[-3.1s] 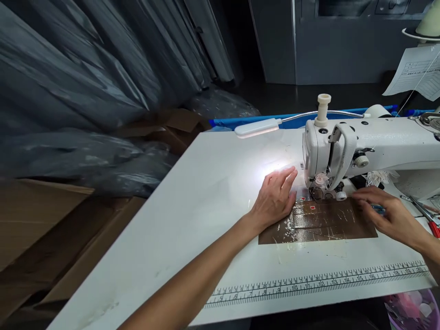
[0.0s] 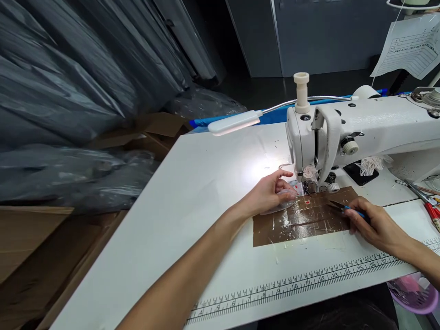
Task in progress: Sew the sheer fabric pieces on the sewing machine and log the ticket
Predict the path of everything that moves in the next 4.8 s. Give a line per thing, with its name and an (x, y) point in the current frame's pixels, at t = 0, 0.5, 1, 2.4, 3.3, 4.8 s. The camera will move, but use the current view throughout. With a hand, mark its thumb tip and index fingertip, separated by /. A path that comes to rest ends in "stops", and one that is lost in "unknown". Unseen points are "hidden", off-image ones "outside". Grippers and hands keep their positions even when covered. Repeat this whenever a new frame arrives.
blue thread snips: (350, 211) hidden hidden hidden (305, 195) hidden
left hand: (295, 196)/(292, 181) (301, 194)/(296, 179) (300, 194)/(293, 176) (292, 197)/(296, 176) (298, 198)/(298, 176) (266, 163)/(268, 165)
right hand: (347, 208)/(349, 216) (313, 189)/(316, 200) (306, 190)/(310, 196) (308, 186)/(309, 200) (307, 191)/(308, 197) (361, 204)/(363, 213)

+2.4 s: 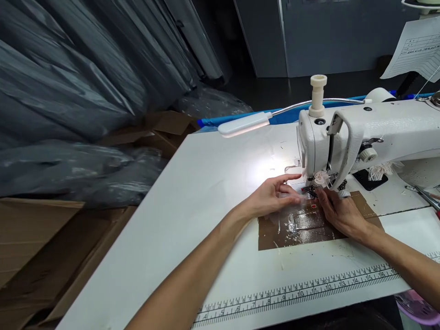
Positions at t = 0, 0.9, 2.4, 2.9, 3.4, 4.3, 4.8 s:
blue thread snips: hidden (312, 197) hidden hidden (384, 219) hidden hidden
left hand: (300, 201)/(303, 179) (305, 202)/(304, 178) (273, 165)/(275, 166) (268, 149)/(275, 139) (256, 163)/(258, 161) (190, 182)/(191, 180) (178, 199)/(185, 199)
right hand: (315, 189)/(316, 204) (313, 195)/(314, 201) (371, 210)/(372, 219) (373, 209)/(368, 214) (374, 209)/(371, 205) unknown

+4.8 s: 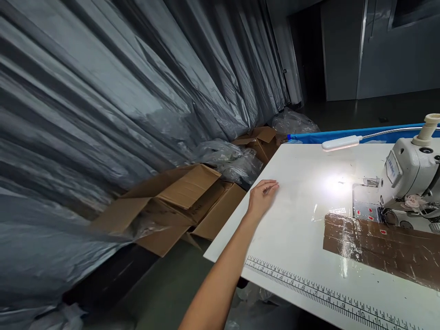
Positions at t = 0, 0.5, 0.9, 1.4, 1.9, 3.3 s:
sheer fabric panel: (276, 190) (346, 230) (399, 322) (386, 244) stops
left hand: (277, 185)/(279, 186) (347, 247)/(360, 249) outside/(431, 286) (377, 236)/(364, 224) (366, 210)/(356, 213) (365, 212)/(353, 215)

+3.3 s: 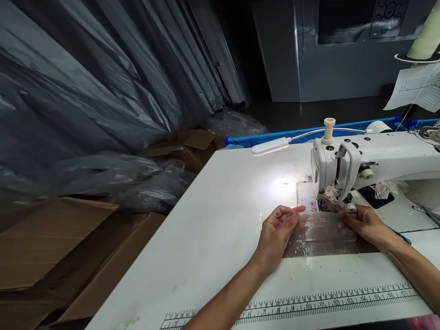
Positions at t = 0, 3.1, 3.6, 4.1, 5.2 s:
blue thread snips: (397, 234) (397, 234) (397, 234) (397, 234) (308, 223)
sheer fabric panel: (322, 234) (304, 213) (310, 223) (312, 226) (306, 233)
left hand: (301, 212)/(293, 217) (286, 193)/(290, 183) (288, 204)/(292, 191) (287, 208)/(285, 189) (305, 227)/(303, 200)

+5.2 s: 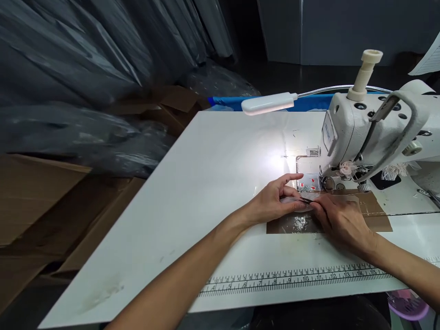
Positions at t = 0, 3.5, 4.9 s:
blue thread snips: (310, 202) hidden (319, 196)
sheer fabric panel: (306, 211) (319, 201) (310, 208)
left hand: (306, 206)/(304, 176) (302, 177)/(302, 160) (312, 197)/(309, 171)

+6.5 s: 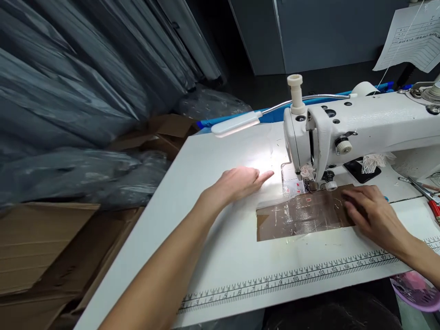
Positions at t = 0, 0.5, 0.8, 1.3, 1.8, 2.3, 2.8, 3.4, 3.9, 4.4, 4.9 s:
blue thread snips: (341, 199) (369, 199) stops
sheer fabric panel: (313, 213) (309, 215) (309, 216) (309, 217) (310, 216) (311, 213) (319, 211) (317, 213) (318, 213) (313, 209) (301, 211)
right hand: (347, 203)/(340, 192) (331, 223)/(321, 215) (330, 223)/(320, 215) (331, 221)/(321, 215) (330, 199)/(332, 198) (329, 197)/(332, 195) (334, 200)/(332, 192) (334, 200)/(332, 191) (332, 203)/(331, 190) (328, 200)/(326, 190) (313, 198)/(307, 185)

